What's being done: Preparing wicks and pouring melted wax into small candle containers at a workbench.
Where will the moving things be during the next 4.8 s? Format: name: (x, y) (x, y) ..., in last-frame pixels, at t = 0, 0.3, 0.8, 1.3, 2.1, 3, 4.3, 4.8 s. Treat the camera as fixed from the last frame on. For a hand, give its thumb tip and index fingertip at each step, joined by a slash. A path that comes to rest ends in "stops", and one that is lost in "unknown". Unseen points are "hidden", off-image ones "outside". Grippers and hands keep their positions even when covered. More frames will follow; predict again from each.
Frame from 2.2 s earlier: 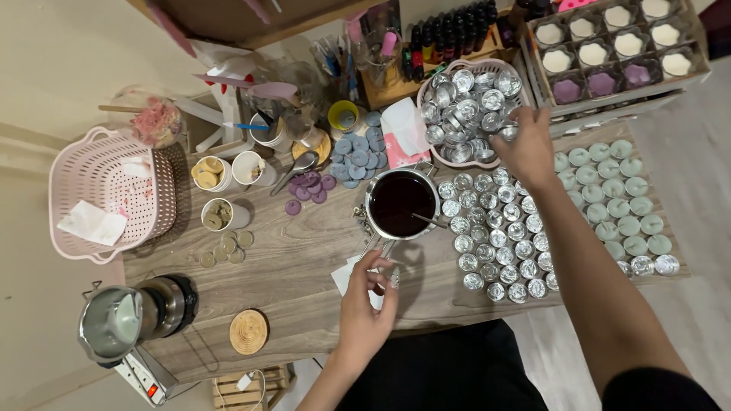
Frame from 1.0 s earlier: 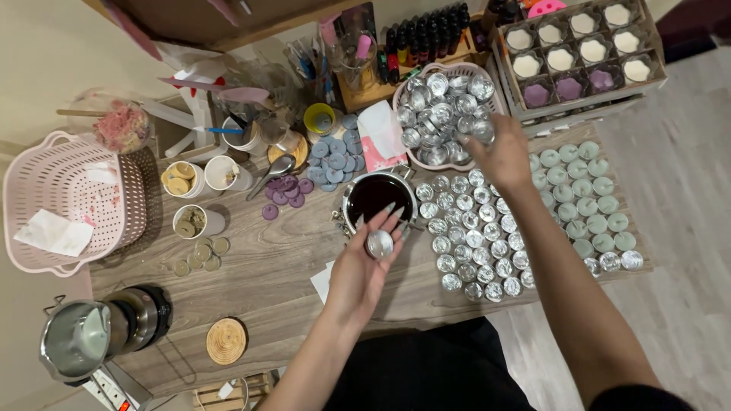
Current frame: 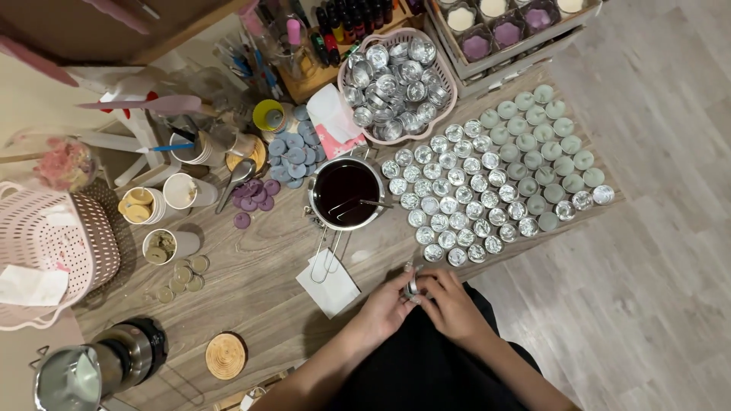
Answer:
aluminium tealight cup: (409, 289) (395, 284) (386, 282) (382, 275) (368, 267) (363, 222) (326, 192) (347, 185)
aluminium tealight cup: (415, 288) (432, 275) (438, 273) (434, 272) stops
steel melting pot of dark wax: (346, 193) (346, 193) (346, 193) (346, 193) (337, 194) (289, 201) (235, 230) (236, 231)
small metal spoon: (375, 203) (375, 203) (375, 203) (375, 203) (375, 203) (322, 198) (270, 219) (272, 219)
left hand: (405, 270)/(415, 270) (384, 268)/(404, 271) (384, 275)/(390, 273) (375, 275)/(376, 264) (312, 275)/(280, 254) (299, 263)/(298, 282) (255, 298)/(253, 323) (252, 298)/(250, 325)
right hand: (418, 300)/(418, 285) (434, 289)/(433, 278) (429, 291)/(430, 278) (434, 297)/(437, 273) (386, 301)/(380, 271) (366, 258)/(372, 224) (337, 227)/(342, 190) (347, 217)/(357, 182)

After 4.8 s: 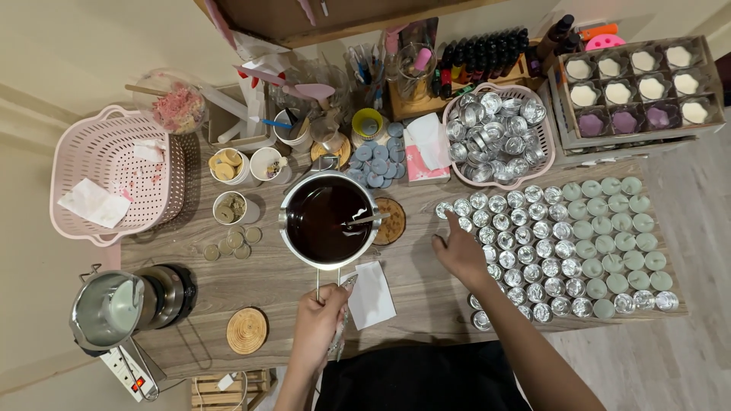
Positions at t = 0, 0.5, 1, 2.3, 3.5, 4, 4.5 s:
aluminium tealight cup: (444, 210) (430, 201) stops
steel melting pot of dark wax: (329, 219) (324, 219) (364, 210) (448, 219) (409, 231) (414, 244) (411, 263)
small metal spoon: (365, 219) (360, 218) (394, 218) (464, 237) (430, 243) (435, 243) (432, 250)
black office chair: hidden hidden outside outside (497, 387) hidden hidden
left hand: (347, 287)/(341, 312) (339, 282)/(337, 312) (362, 276)/(354, 304) (433, 278)/(421, 296) (408, 291)/(401, 314) (421, 300)/(418, 322) (427, 326)/(428, 342)
right hand: (435, 239)/(450, 210) (454, 270)/(452, 248) (568, 308)/(581, 299) outside (605, 406)/(619, 399) unknown

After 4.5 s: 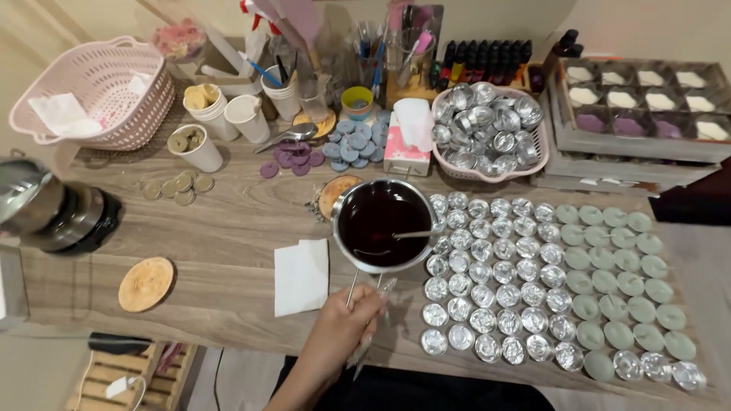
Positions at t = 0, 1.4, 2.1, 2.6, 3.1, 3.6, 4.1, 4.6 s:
steel melting pot of dark wax: (385, 224) (288, 207) (283, 207) (289, 204) (272, 185) (274, 179) (261, 192) (266, 193)
small metal spoon: (416, 234) (318, 209) (313, 211) (320, 206) (301, 187) (305, 184) (291, 196) (299, 198)
black tweezers: hidden hidden hidden hidden hidden (371, 244) (325, 271) (313, 255)
white paper napkin: (302, 277) (302, 277) (302, 277) (302, 277) (302, 277) (302, 277) (302, 277) (305, 259)
left hand: (382, 292)/(378, 316) (287, 267)/(290, 284) (280, 269)/(277, 292) (287, 269)/(285, 284) (272, 249)/(273, 267) (269, 239)/(269, 259) (261, 255)/(261, 275) (263, 255)/(264, 274)

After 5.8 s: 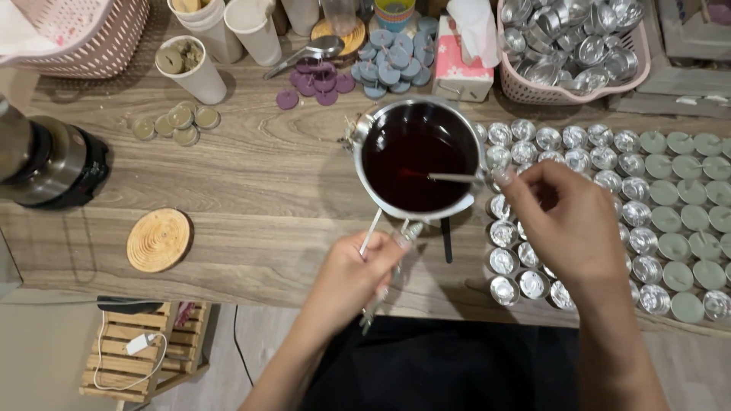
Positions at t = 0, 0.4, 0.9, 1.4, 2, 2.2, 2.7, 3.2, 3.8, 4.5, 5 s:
steel melting pot of dark wax: (418, 158) (445, 170) (449, 171) (432, 167) (394, 148) (398, 138) (381, 141) (363, 131) (349, 130) (354, 128) (333, 125)
small metal spoon: (456, 178) (479, 191) (486, 192) (471, 186) (437, 160) (439, 152) (424, 150) (409, 138) (397, 137) (401, 134) (379, 129)
pink basket of aluminium cups: (571, 46) (571, 46) (571, 46) (571, 46) (628, 5) outside outside outside stops
pink tissue pack: (466, 53) (466, 53) (466, 53) (466, 53) (466, 53) (466, 53) (466, 53) (466, 53) (510, 38) (565, 29) (579, 30)
left hand: (404, 241)/(398, 267) (426, 253)/(418, 281) (426, 253)/(417, 282) (415, 251)/(403, 276) (386, 231)/(378, 253) (390, 227)/(381, 248) (377, 224)/(371, 248) (362, 214)/(356, 241) (351, 214)/(350, 236) (353, 214)/(351, 240) (339, 214)/(339, 238)
right hand: (506, 177)/(520, 184) (522, 197)/(530, 202) (526, 198)/(532, 206) (651, 113)/(618, 127) (656, 69)/(634, 84) outside/(725, 42) outside unknown

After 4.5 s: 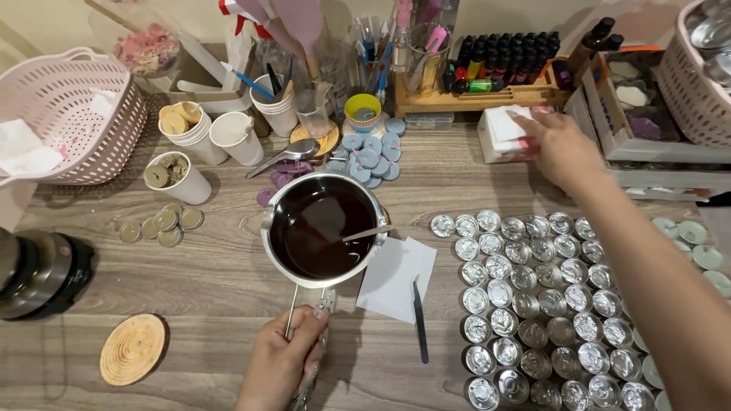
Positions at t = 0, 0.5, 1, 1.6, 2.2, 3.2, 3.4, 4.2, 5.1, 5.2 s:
steel melting pot of dark wax: (323, 228) (302, 229) (308, 229) (265, 233) (280, 237) (348, 235) (352, 236) (381, 256) (409, 254) (422, 247)
small metal spoon: (367, 233) (345, 231) (350, 233) (307, 235) (322, 239) (384, 245) (387, 247) (417, 271) (437, 246) (443, 253)
black tweezers: (419, 321) (419, 321) (424, 310) (410, 355) (410, 355) (430, 333) (413, 325) (414, 348) stops
white paper napkin: (396, 279) (396, 279) (402, 291) (397, 310) (397, 310) (397, 310) (407, 306) (410, 311) stops
pink tissue pack: (511, 134) (524, 140) stops
stained round wooden coaster: (364, 230) (364, 230) (364, 230) (346, 236) (375, 257) stops
left hand: (321, 312)/(319, 339) (306, 315)/(306, 339) (308, 315)/(315, 328) (276, 319)/(278, 332) (283, 324)/(286, 330) (338, 325)/(337, 329) (342, 327)/(339, 333) (366, 351)/(363, 352) (392, 340)/(389, 349) (402, 335)/(397, 345)
right hand: (535, 151)/(516, 113) (403, 264)/(394, 219) (402, 358)/(401, 307) (353, 263)/(357, 202) (378, 290)/(389, 227) (425, 363)/(445, 313) (419, 348)/(426, 313) (459, 267)/(469, 265) (455, 254)/(454, 245) (462, 266)/(457, 252)

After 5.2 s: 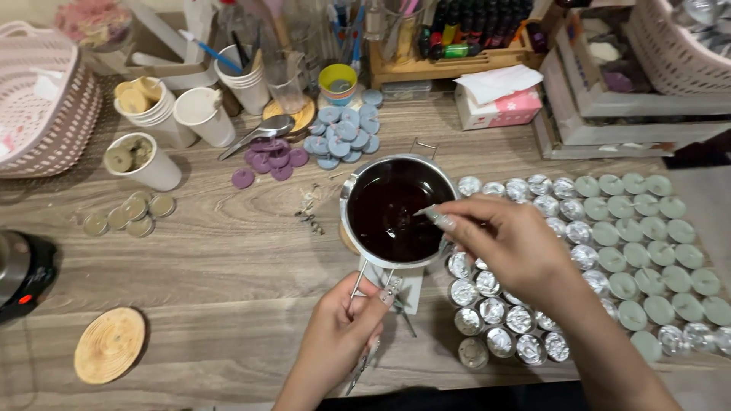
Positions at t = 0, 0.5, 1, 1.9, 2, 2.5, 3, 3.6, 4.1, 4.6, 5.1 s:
steel melting pot of dark wax: (401, 210) (433, 195) (421, 177) (409, 183) (408, 181) (389, 183) (364, 191) (366, 191) (386, 190) (393, 188) (381, 190)
small metal spoon: (423, 212) (421, 196) (480, 176) (435, 192) (436, 189) (478, 175) (486, 186) (480, 186) (431, 187) (424, 196) (477, 171)
left hand: (387, 298)/(383, 308) (418, 285)/(410, 290) (407, 267)/(399, 273) (401, 266)/(394, 271) (401, 265)/(393, 271) (383, 268)/(379, 271) (361, 274)/(357, 281) (361, 275)/(359, 280) (380, 271)/(373, 277) (385, 268)/(379, 276) (376, 271)/(372, 278)
right hand: (442, 223)/(436, 211) (443, 209)/(428, 195) (541, 172)/(530, 165) (492, 179)/(475, 179) (493, 177)/(477, 178) (541, 166)/(524, 167) (539, 179)/(524, 179) (519, 190)/(511, 187) (477, 179)/(466, 175) (478, 182)/(462, 184) (534, 164)/(519, 166)

